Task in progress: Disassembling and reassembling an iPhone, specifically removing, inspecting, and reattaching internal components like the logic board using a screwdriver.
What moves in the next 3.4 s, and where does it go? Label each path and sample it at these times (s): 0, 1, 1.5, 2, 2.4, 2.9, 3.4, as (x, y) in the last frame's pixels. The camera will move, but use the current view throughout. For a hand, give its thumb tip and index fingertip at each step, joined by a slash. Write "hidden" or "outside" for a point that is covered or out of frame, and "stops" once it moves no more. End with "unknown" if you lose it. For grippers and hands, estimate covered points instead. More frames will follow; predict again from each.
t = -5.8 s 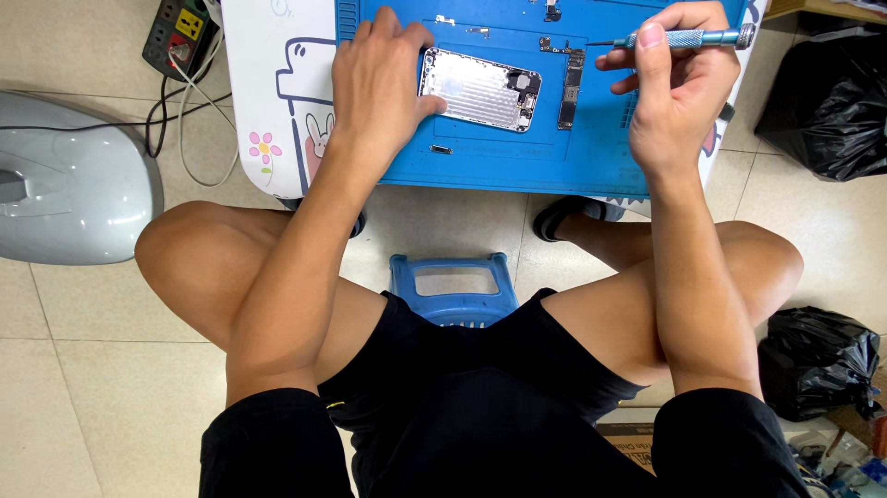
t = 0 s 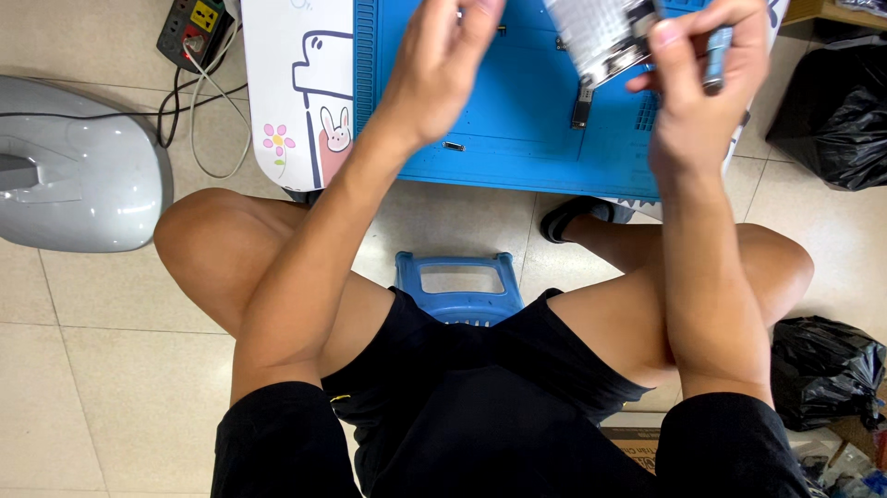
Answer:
silver iPhone rear housing: (599, 19) (706, 44) (716, 43) (683, 39) (527, 118) (524, 121) (514, 89)
blue precision screwdriver: (717, 53) (828, 67) (841, 64) (824, 60) (633, 86) (616, 82) (663, 39)
right hand: (665, 26)/(698, 29) (787, 25)/(802, 31) (801, 16)/(812, 25) (777, 11)/(797, 39) (580, 84)/(609, 100) (565, 96)/(593, 101) (611, 44)/(634, 46)

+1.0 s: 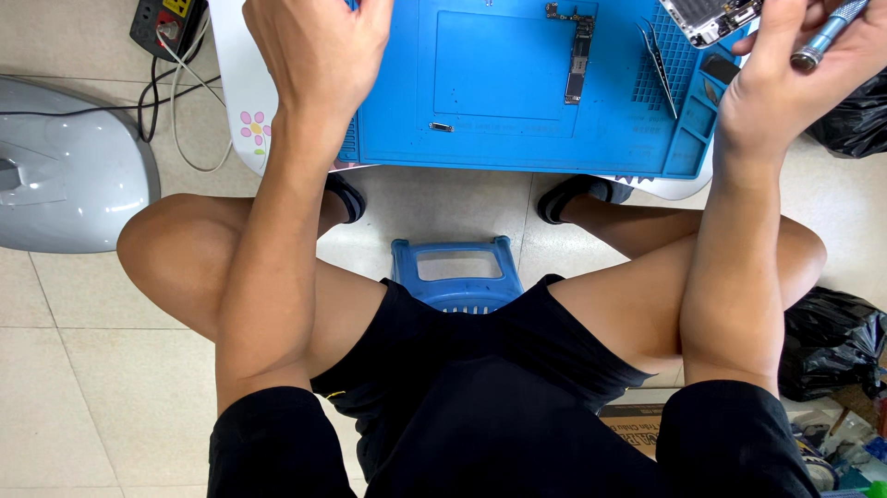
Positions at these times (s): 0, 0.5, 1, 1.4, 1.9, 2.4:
silver iPhone rear housing: (704, 8) (715, 6) (679, 4) (514, 98) (512, 101) (499, 67)
blue precision screwdriver: (836, 28) (850, 24) (831, 20) (626, 58) (607, 54) (657, 4)
right hand: outside outside outside (570, 58)/(601, 74) (554, 72)/(584, 76) (601, 12)/(625, 14)

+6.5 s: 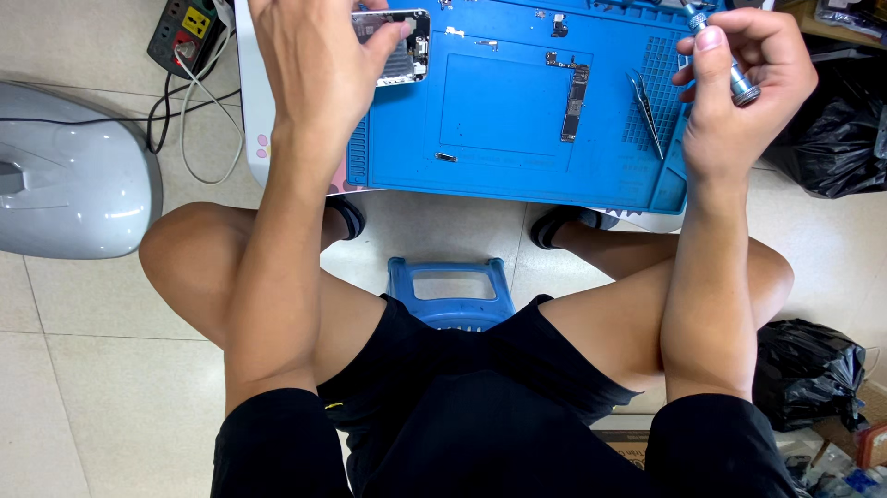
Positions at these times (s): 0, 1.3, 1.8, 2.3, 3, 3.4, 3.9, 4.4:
silver iPhone rear housing: (374, 48) (498, 116) (488, 115) stops
blue precision screwdriver: (712, 47) (704, 52) (720, 55) (718, 69) (717, 80) (715, 84) (720, 86) (605, 99)
small black phone component: (446, 158) (446, 158) (446, 158) (446, 158) (447, 158) (449, 163) (501, 117) (541, 89)
left hand: (406, 23)/(369, 10) (522, 90)/(514, 83) (454, 66)/(449, 59) (431, 150)/(430, 142) (438, 152)/(440, 145) (438, 146)/(438, 151) (491, 113)/(483, 121) (542, 94)/(529, 81)
right hand: (712, 24)/(710, 26) (702, 32)/(699, 32) (715, 29)/(711, 33) (707, 40)/(700, 45) (695, 41)/(686, 58) (689, 47)/(687, 55) (734, 52)/(678, 90) (545, 92)/(547, 82)

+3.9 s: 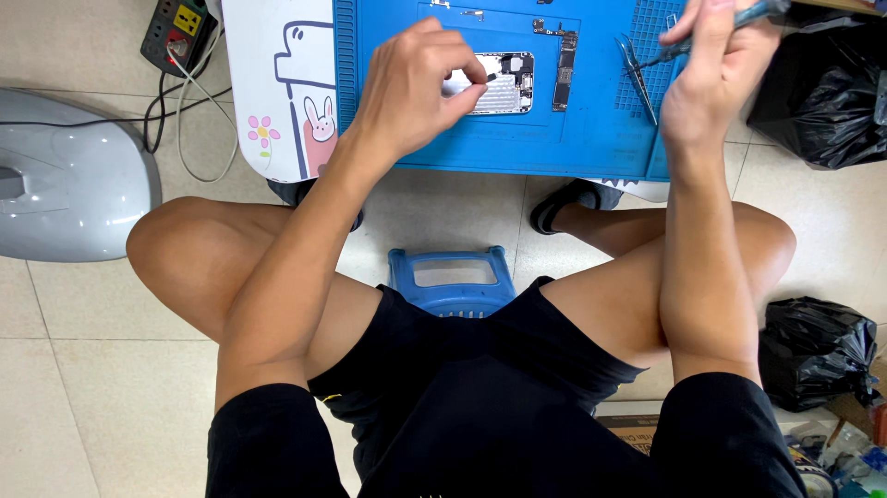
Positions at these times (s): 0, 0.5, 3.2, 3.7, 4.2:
blue precision screwdriver: (710, 33) (594, 55) hidden hidden (536, 75)
small black phone component: (489, 77) (527, 42) hidden hidden hidden
left hand: (480, 78)/(473, 86) (529, 51)/(516, 37) unknown
right hand: outside/(668, 42) (534, 52)/(535, 42) unknown

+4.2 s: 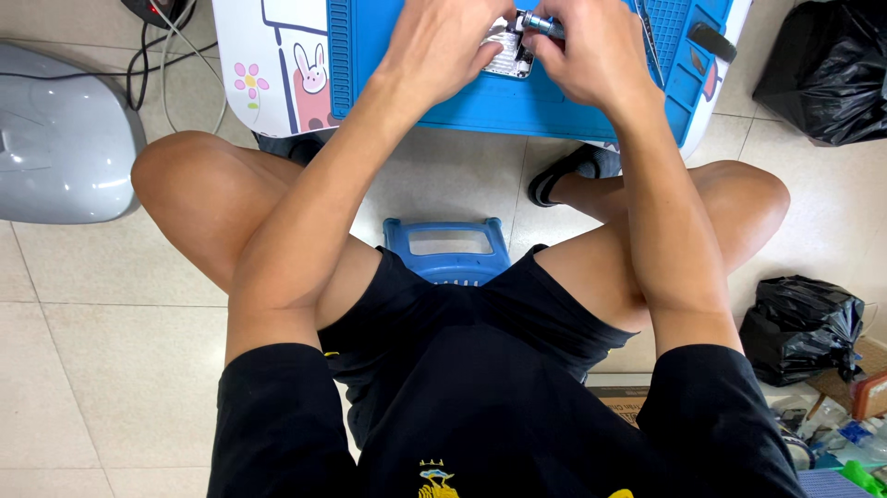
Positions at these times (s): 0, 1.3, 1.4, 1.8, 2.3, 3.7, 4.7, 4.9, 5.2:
blue precision screwdriver: (543, 25) (542, 33) (541, 33) (533, 35) (527, 34) (534, 36) (531, 37) (532, 39) outside
right hand: (533, 35)/(544, 28) (525, 46)/(543, 44) (526, 44)/(543, 41) (527, 42)/(537, 27) (527, 40)/(536, 25) (528, 48)/(540, 24) (531, 48)/(544, 45) (530, 48)/(546, 46) outside

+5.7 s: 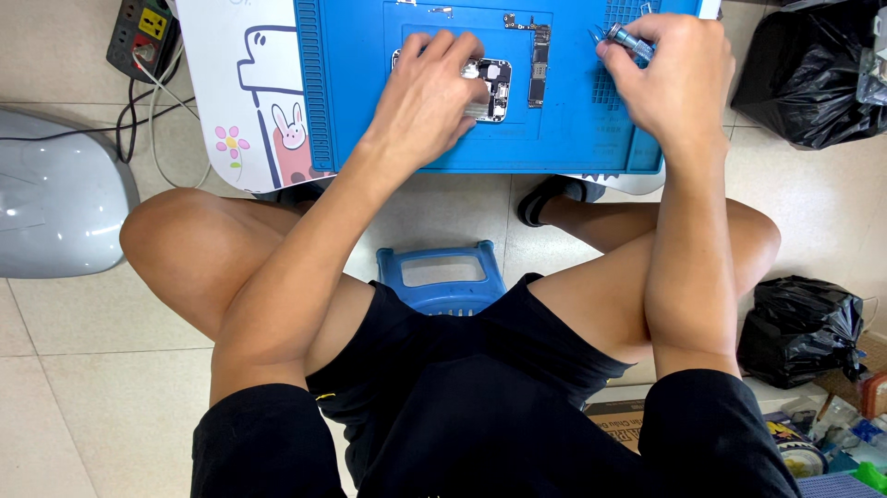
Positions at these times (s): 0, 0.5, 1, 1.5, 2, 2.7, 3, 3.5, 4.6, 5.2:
silver iPhone rear housing: (474, 87) (473, 87) (472, 86) (470, 87) (453, 84) stops
blue precision screwdriver: (632, 44) (631, 44) (635, 34) (639, 29) (644, 15) (644, 17) (644, 16) (638, 19) (615, 23) (622, 22)
left hand: (471, 118)/(476, 98) (471, 118)/(478, 99) (471, 120)/(480, 97) (469, 121)/(477, 92) (422, 83)/(419, 88) (417, 109)/(416, 120) (414, 110)/(417, 122) (418, 113)/(417, 128) (410, 121)/(420, 131) (434, 125)/(435, 131)
right hand: (602, 40)/(620, 48) (601, 42)/(622, 58) (605, 30)/(630, 55) (610, 22)/(622, 35) (619, 0)/(634, 31) (614, 0)/(628, 29) outside/(634, 34) (607, 6)/(612, 27) (585, 11)/(605, 36) (590, 10)/(603, 32)

